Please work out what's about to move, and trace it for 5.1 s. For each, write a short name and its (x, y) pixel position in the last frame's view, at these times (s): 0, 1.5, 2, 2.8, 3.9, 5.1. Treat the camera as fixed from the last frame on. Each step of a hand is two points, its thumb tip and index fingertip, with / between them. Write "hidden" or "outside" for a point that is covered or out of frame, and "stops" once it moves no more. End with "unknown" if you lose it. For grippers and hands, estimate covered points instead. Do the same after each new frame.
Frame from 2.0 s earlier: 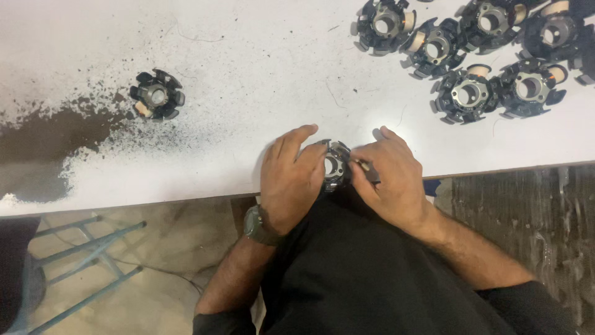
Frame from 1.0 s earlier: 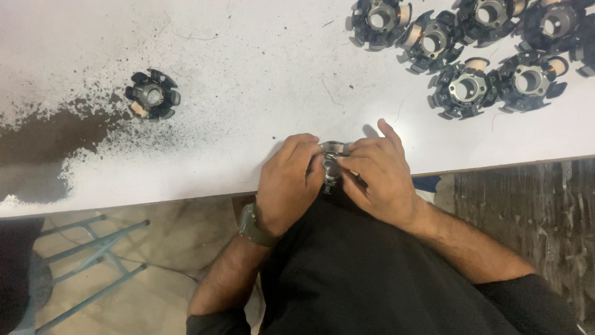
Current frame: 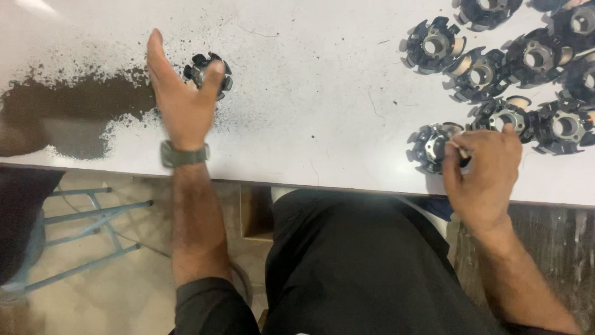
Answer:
small blade with taped handle: (459, 149) (380, 175) (381, 174) (391, 168) (370, 168) (441, 149)
black stator with metal hub: (438, 149) (420, 93) stops
black stator with metal hub: (208, 76) (355, 165) (357, 165) (358, 166) (359, 171) (472, 126)
black stator with metal hub: hidden hidden hidden (145, 79) (145, 79) (263, 103)
left hand: (230, 63)/(151, 22) (355, 165)/(355, 155) (359, 164)/(355, 160) (351, 159)/(350, 144) (345, 168)/(344, 161) (287, 130)/(248, 62)
right hand: (451, 146)/(458, 144) (375, 174)/(378, 165) (373, 173)/(375, 163) (383, 168)/(386, 159) (370, 177)/(375, 171) (438, 150)/(449, 147)

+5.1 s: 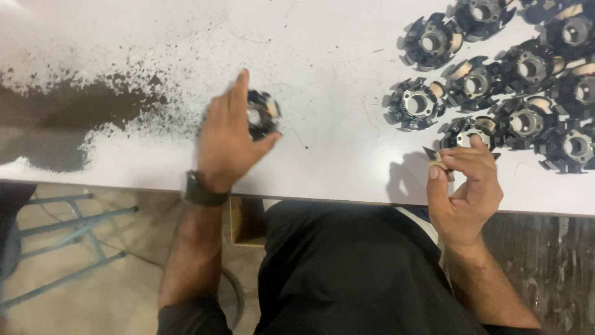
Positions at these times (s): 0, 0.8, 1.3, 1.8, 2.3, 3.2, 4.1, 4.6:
small blade with taped handle: (439, 163) (404, 189) (395, 192) (389, 180) (392, 188) (398, 179) (397, 181) (394, 176)
black stator with metal hub: (256, 115) (387, 175) (378, 177) (376, 176) (375, 174) (375, 177) (374, 182) (376, 183)
left hand: (280, 140)/(239, 70) (372, 177)/(372, 166) (367, 181)/(366, 169) (365, 179)/(366, 171) (368, 176)/(366, 173) (365, 173)/(361, 161) (362, 156)/(363, 150) (357, 179)/(363, 173)
right hand: (435, 163)/(448, 160) (399, 188)/(408, 183) (386, 189)/(393, 180) (384, 186)/(388, 178) (385, 188)/(390, 178) (394, 176)/(401, 171) (387, 177)/(397, 169) (387, 175)/(396, 167)

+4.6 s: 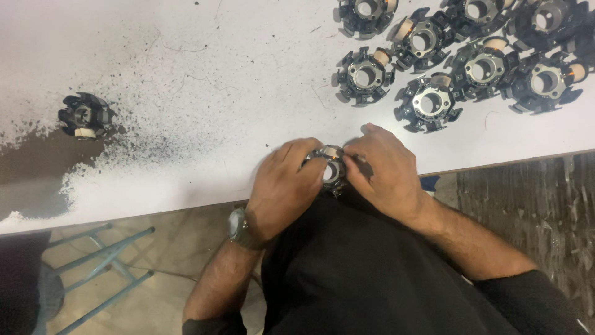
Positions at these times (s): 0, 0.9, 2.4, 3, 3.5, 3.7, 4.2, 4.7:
small blade with taped handle: (353, 157) (333, 166) (412, 148) stops
black stator with metal hub: (328, 170) (329, 171) (395, 69) (546, 81) outside outside hidden hidden
black stator with metal hub: (477, 9) (477, 9) (477, 9) (477, 9) (477, 9) (477, 9) (477, 9) (574, 15)
black stator with metal hub: (481, 70) (481, 70) (481, 70) (521, 97) outside outside hidden hidden
black stator with metal hub: (544, 82) (544, 82) (573, 89) outside outside outside hidden hidden
black stator with metal hub: (545, 20) (545, 20) (545, 20) outside outside outside hidden hidden
black stator with metal hub: outside outside outside outside outside outside outside (522, 44)
left hand: (317, 168)/(321, 161) (315, 171)/(313, 163) (403, 107)/(395, 25) (502, 120)/(566, 49) outside outside outside outside
right hand: (346, 158)/(350, 148) (336, 175)/(339, 167) (506, 119)/(549, 100) outside outside outside outside (519, 62)/(551, 33)

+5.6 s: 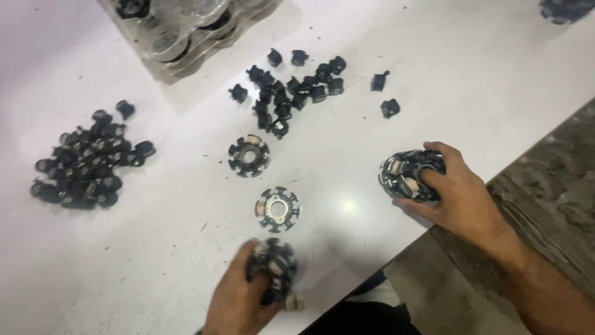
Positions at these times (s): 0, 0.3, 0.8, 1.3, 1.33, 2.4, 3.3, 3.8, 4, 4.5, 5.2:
small blade with taped handle: (295, 302) (295, 302) (295, 302) (295, 302) (295, 302) hidden outside (235, 282) (237, 278) (286, 293) (273, 332)
black stator with metal hub: (271, 272) (412, 200) hidden hidden hidden hidden hidden hidden hidden hidden hidden
black stator with metal hub: (278, 209) (278, 209) (280, 208) (269, 174) (275, 182) hidden hidden hidden hidden hidden hidden
black stator with metal hub: (249, 156) (249, 156) (249, 156) (270, 180) (276, 187) hidden hidden hidden hidden hidden hidden
black stator with metal hub: (406, 181) (484, 128) hidden hidden hidden hidden hidden hidden hidden hidden hidden
black stator with metal hub: (410, 178) (489, 124) hidden hidden hidden hidden hidden hidden hidden hidden hidden
black stator with metal hub: (416, 174) (497, 119) hidden hidden hidden hidden hidden hidden hidden hidden hidden
black stator with metal hub: (271, 269) (415, 197) hidden hidden hidden hidden hidden hidden hidden hidden hidden
black stator with metal hub: (271, 265) (416, 193) hidden hidden hidden hidden hidden hidden hidden hidden hidden
black stator with metal hub: outside outside outside outside outside outside outside outside (72, 333) (259, 318) (276, 307)
black stator with metal hub: hidden hidden hidden hidden hidden outside outside outside (97, 321) (242, 270) (242, 270)
bunch of small black plastic bobbins: (296, 88) (296, 88) (296, 88) (299, 87) (294, 89) (248, 99) (248, 99) (248, 99) (248, 99) (248, 99) hidden
left hand: (287, 303)/(273, 274) (409, 230)/(413, 200) (305, 225)/(283, 183) (289, 191)/(256, 154) (295, 197)/(265, 158) outside/(308, 323) outside outside (112, 308)/(77, 306) outside (252, 334)/outside
right hand: (399, 204)/(420, 181) (470, 146)/(505, 122) (443, 147)/(450, 136) (313, 127)/(342, 60) (305, 126)/(330, 60) (330, 278)/(314, 217) outside (252, 284)/(249, 266) (250, 284)/(253, 267) (294, 292)/(296, 284) (279, 329)/(275, 319)

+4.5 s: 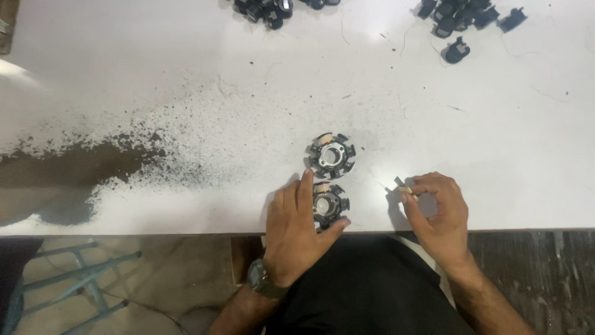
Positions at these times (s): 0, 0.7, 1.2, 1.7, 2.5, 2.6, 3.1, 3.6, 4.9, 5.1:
small blade with taped handle: (404, 189) (379, 209) (364, 203) (362, 204) (365, 211) (365, 209) (369, 212) (363, 207) (367, 203) (364, 202)
black stator with metal hub: (324, 205) (348, 204) (344, 204) (346, 206) (347, 206) (347, 206) (348, 206) (348, 205) (345, 207) (344, 208)
left hand: (347, 229)/(306, 171) (354, 202)/(343, 199) (351, 210)/(339, 199) (348, 210)/(341, 200) (347, 208)/(343, 200) (346, 209)/(343, 201) (353, 208)/(348, 204) (346, 205)/(344, 201) (335, 200)/(333, 192) (335, 204)/(339, 198)
right hand: (404, 195)/(414, 189) (376, 213)/(384, 202) (365, 214)/(370, 198) (366, 221)/(370, 203) (366, 218)/(371, 212) (365, 216)/(371, 210) (365, 215)/(367, 208) (364, 215)/(368, 210) (362, 209)/(369, 203) (362, 209)/(368, 203)

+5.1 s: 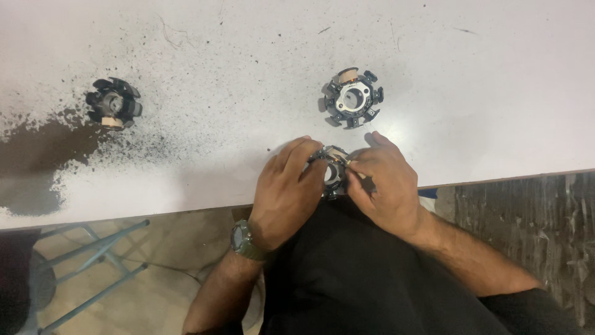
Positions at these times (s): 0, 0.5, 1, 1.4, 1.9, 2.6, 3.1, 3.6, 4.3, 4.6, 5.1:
small blade with taped handle: (350, 165) (346, 174) (343, 175) (346, 175) (445, 150) (385, 169) (376, 167) (378, 168) (385, 160) (382, 161) (381, 160)
black stator with metal hub: (328, 172) (335, 174) (337, 172) (341, 172) (428, 151) (464, 125) stops
black stator with metal hub: (352, 99) (352, 99) (352, 99) (352, 99) (352, 97) (349, 156) stops
left hand: (317, 169)/(320, 162) (322, 167)/(320, 158) (323, 177)/(318, 170) (327, 177)/(323, 170) (380, 117)/(332, 66) (359, 165)/(348, 147) (352, 164)/(348, 153) (352, 158)/(345, 153) (345, 159)/(337, 140) (338, 153)/(333, 145) (336, 154)/(339, 147)
right hand: (349, 171)/(354, 165) (347, 182)/(352, 177) (346, 183)/(352, 181) (348, 183)/(351, 179) (439, 155)/(448, 149) (382, 174)/(391, 164) (370, 167)/(373, 158) (370, 169)/(374, 159) (378, 160)/(386, 152) stops

